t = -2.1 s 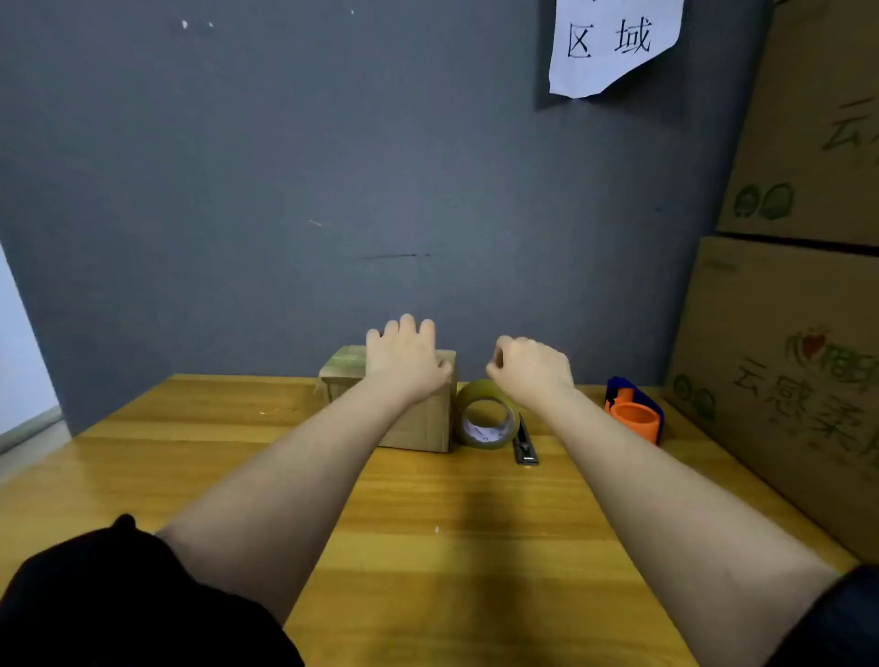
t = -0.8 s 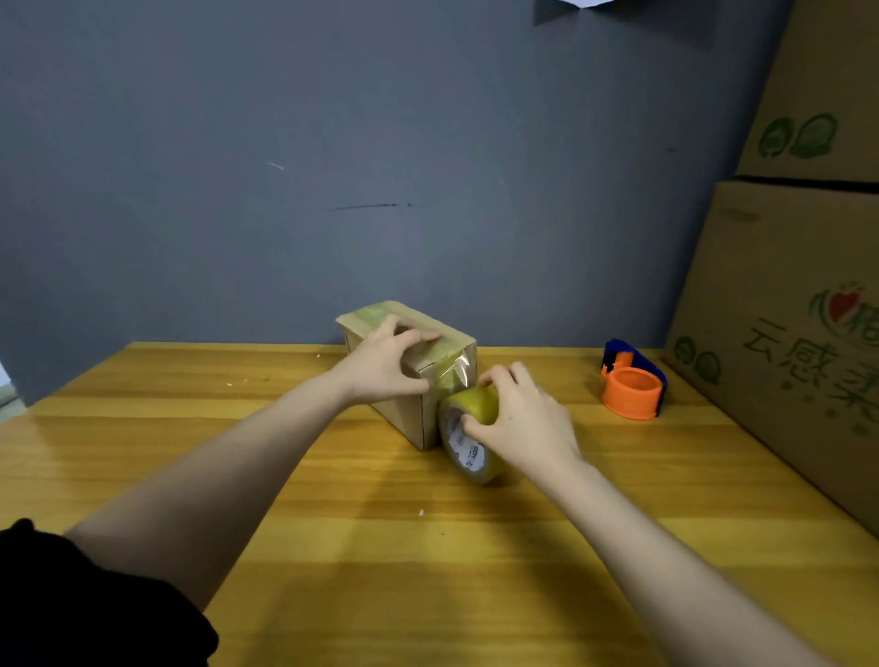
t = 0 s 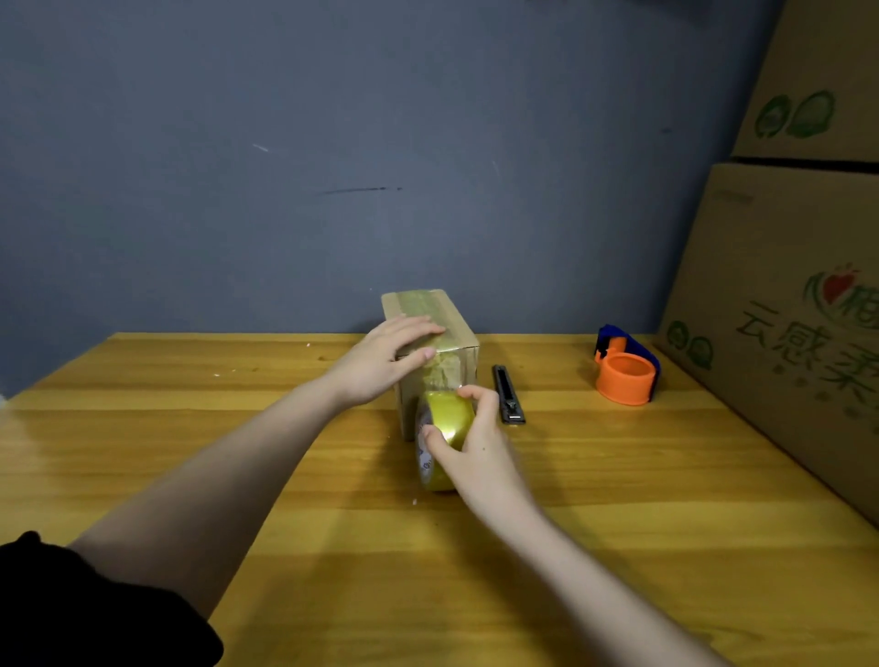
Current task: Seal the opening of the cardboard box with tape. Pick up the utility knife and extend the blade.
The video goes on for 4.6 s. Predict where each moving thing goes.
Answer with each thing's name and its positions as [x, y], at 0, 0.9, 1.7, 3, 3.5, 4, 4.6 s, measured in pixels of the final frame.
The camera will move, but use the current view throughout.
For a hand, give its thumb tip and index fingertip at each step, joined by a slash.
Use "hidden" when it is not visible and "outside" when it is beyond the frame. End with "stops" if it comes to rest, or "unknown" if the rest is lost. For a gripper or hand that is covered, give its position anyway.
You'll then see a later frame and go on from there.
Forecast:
black and silver utility knife: [507, 395] [507, 395] [511, 388] [563, 429] [554, 432] [562, 438] [568, 432]
left hand: [434, 349]/[445, 326] [441, 312]/[452, 313] [539, 366]/[527, 392] [551, 429]/[561, 425] [544, 420]/[569, 415] [548, 429]/[567, 428] [560, 438]/[576, 438]
right hand: [424, 422]/[457, 388] [513, 383]/[512, 387] [547, 399]/[523, 407] [560, 448]/[546, 443] [555, 440]/[546, 459] [557, 442]/[541, 446] [568, 431]/[564, 465]

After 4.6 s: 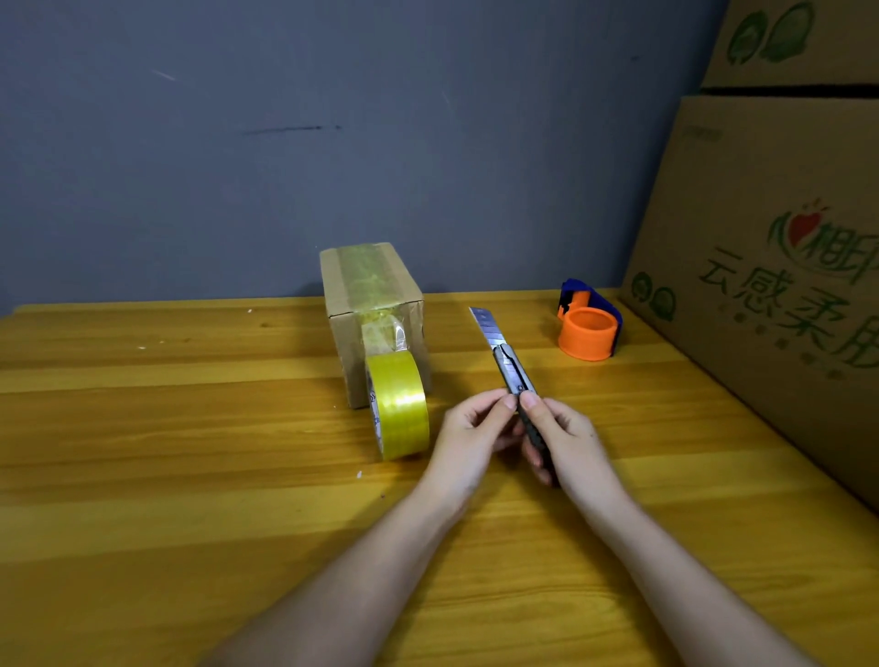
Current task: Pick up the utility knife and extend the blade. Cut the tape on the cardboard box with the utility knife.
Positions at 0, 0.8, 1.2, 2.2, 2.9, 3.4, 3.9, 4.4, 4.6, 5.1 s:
roll of yellowish clear tape: [397, 404] [397, 404] [396, 406] [372, 408] stops
black and silver utility knife: [521, 393] [486, 367] [442, 366] [414, 359] [437, 347] [426, 352] [426, 351] [435, 356] [444, 354] [484, 366]
left hand: [514, 399]/[531, 399] [388, 344]/[390, 327] [391, 362]/[344, 290] [372, 379]/[341, 293] [377, 363]/[340, 291] [385, 366]/[341, 290] [386, 365]/[344, 292] [383, 365]/[344, 292] [386, 363]/[344, 287] [381, 367]/[329, 285]
right hand: [521, 391]/[517, 428] [482, 362]/[462, 381] [416, 374]/[429, 380] [399, 367]/[410, 380] [438, 356]/[456, 344] [421, 357]/[430, 332] [418, 354]/[428, 330] [432, 359]/[446, 336] [443, 358]/[454, 336] [481, 367]/[494, 349]

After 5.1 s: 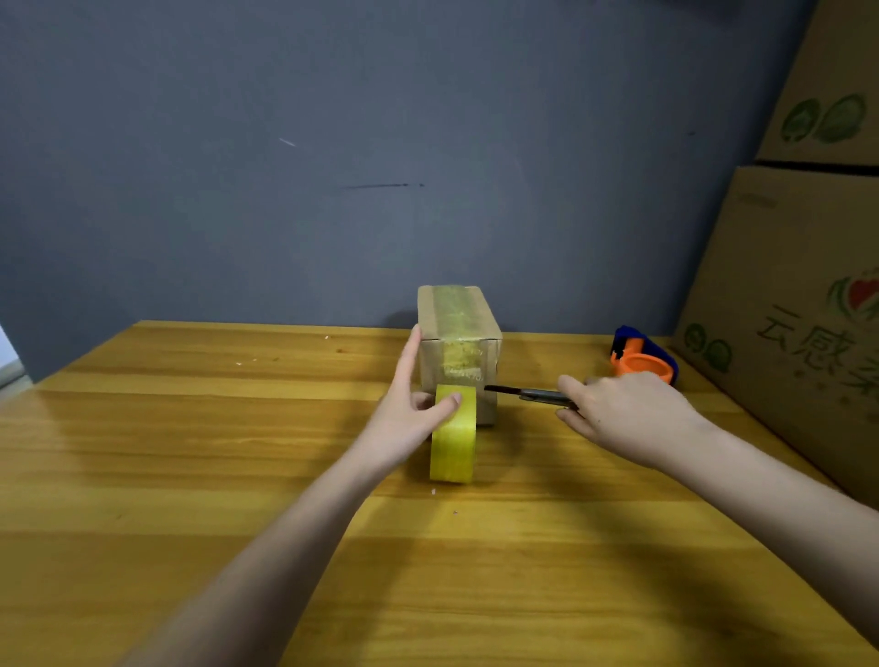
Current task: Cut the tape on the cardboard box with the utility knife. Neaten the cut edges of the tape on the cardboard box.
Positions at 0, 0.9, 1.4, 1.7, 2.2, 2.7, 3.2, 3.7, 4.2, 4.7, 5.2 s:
roll of yellowish clear tape: [453, 433] [567, 447] [591, 448] [594, 450] stops
black and silver utility knife: [560, 399] [658, 463] [672, 471] [669, 473] [679, 493] stops
left hand: [464, 394]/[423, 320] [604, 464]/[621, 406] [622, 520]/[632, 460] [633, 505]/[631, 446] [495, 364]/[501, 347] [442, 338]/[465, 320] [442, 352]/[473, 330] [443, 361]/[479, 344] [471, 363]/[482, 345] [476, 381]/[484, 342] [474, 399]/[482, 341]
right hand: [552, 401]/[562, 386] [649, 474]/[654, 450] [664, 476]/[678, 462] [655, 473]/[677, 464] [519, 376]/[520, 396] [462, 358]/[455, 375] [470, 380]/[473, 392] [483, 395]/[488, 415] [484, 406]/[479, 423] [486, 403]/[476, 422] [480, 401]/[478, 432]

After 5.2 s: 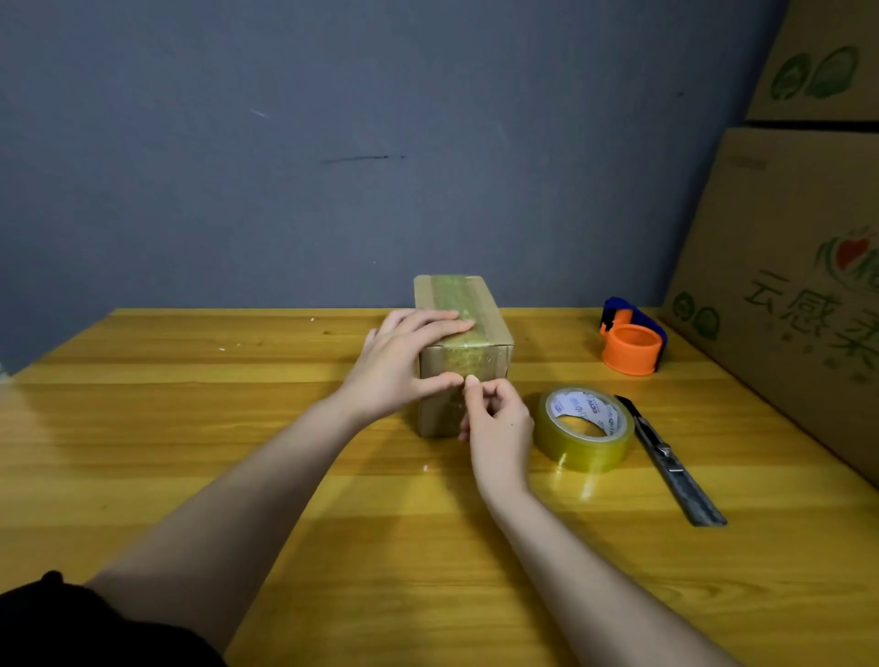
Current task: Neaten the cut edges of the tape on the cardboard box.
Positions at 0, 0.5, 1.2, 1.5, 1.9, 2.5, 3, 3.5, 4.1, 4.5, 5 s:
small cardboard box: [461, 353] [461, 353] [461, 353] [461, 353] [461, 353] [461, 353] [461, 353] [461, 353] [461, 353] [461, 353] [441, 348]
left hand: [463, 375]/[469, 316] [470, 349]/[469, 317] [474, 379]/[470, 316] [466, 382]/[473, 318] [460, 348]/[469, 317] [457, 389]/[462, 312] [452, 344]/[459, 317] [458, 381]/[460, 316] [476, 346]/[464, 320] [473, 383]/[461, 316] [436, 381]/[438, 312]
right hand: [470, 376]/[468, 407] [470, 329]/[484, 296] [475, 366]/[482, 313] [467, 390]/[481, 314] [469, 347]/[483, 319] [462, 391]/[484, 315] [461, 343]/[486, 320] [459, 371]/[487, 317] [478, 351]/[481, 317] [471, 382]/[483, 314] [449, 385]/[457, 311]

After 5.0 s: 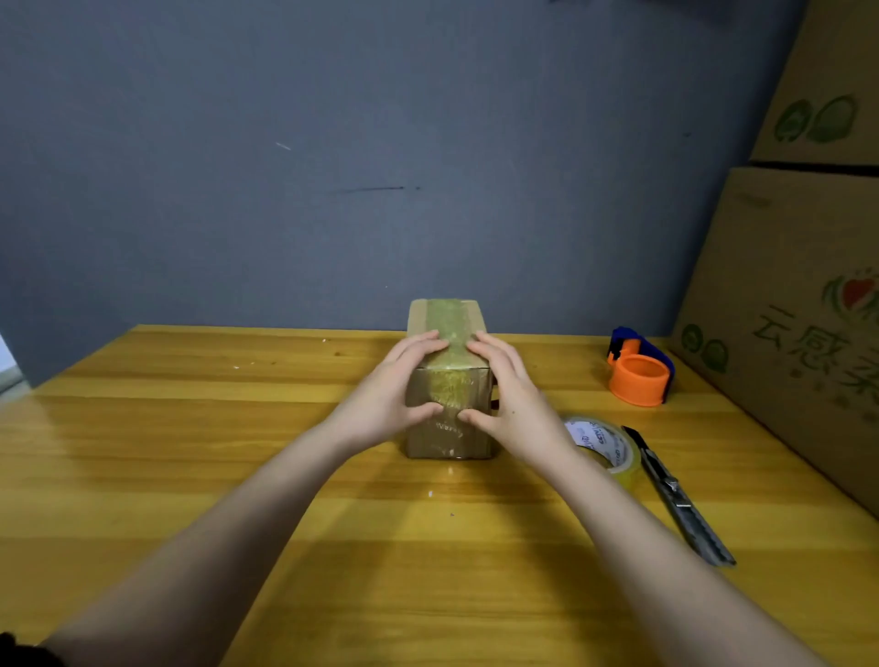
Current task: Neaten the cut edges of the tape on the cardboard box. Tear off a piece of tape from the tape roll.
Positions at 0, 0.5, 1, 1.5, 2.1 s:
roll of yellowish clear tape: [595, 455] [595, 455] [595, 455] [591, 455] [558, 437]
left hand: [444, 407]/[447, 339] [433, 398]/[429, 320] [505, 392]/[508, 347] [595, 486]/[589, 452] [559, 463]/[543, 451]
right hand: [456, 411]/[466, 339] [444, 400]/[467, 325] [549, 364]/[556, 369] [617, 406]/[608, 418] [556, 429]/[561, 382]

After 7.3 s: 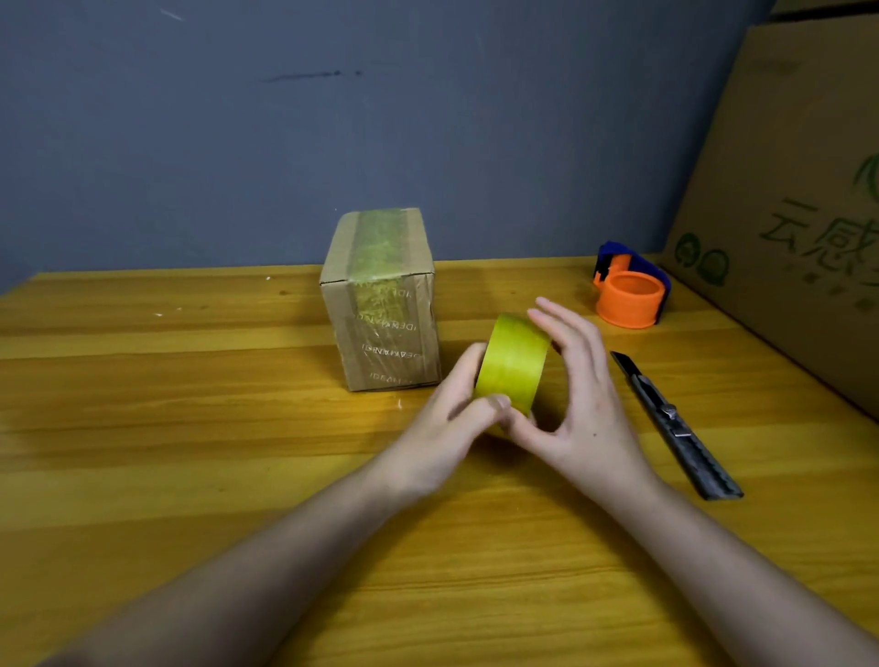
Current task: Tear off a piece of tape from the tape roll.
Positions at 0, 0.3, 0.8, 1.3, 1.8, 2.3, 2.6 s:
roll of yellowish clear tape: [511, 374] [501, 378] [504, 377] [505, 378] [501, 390] [492, 395] [491, 393]
left hand: [520, 393]/[523, 353] [511, 395]/[516, 350] [525, 392]/[520, 354] [521, 393]/[518, 352] [490, 379]/[521, 373] [491, 387]/[513, 377] [484, 376]/[507, 376]
right hand: [494, 396]/[528, 306] [488, 398]/[489, 345] [495, 402]/[498, 392] [495, 403]/[495, 384] [505, 376]/[511, 358] [516, 371]/[518, 371] [519, 371]/[521, 365]

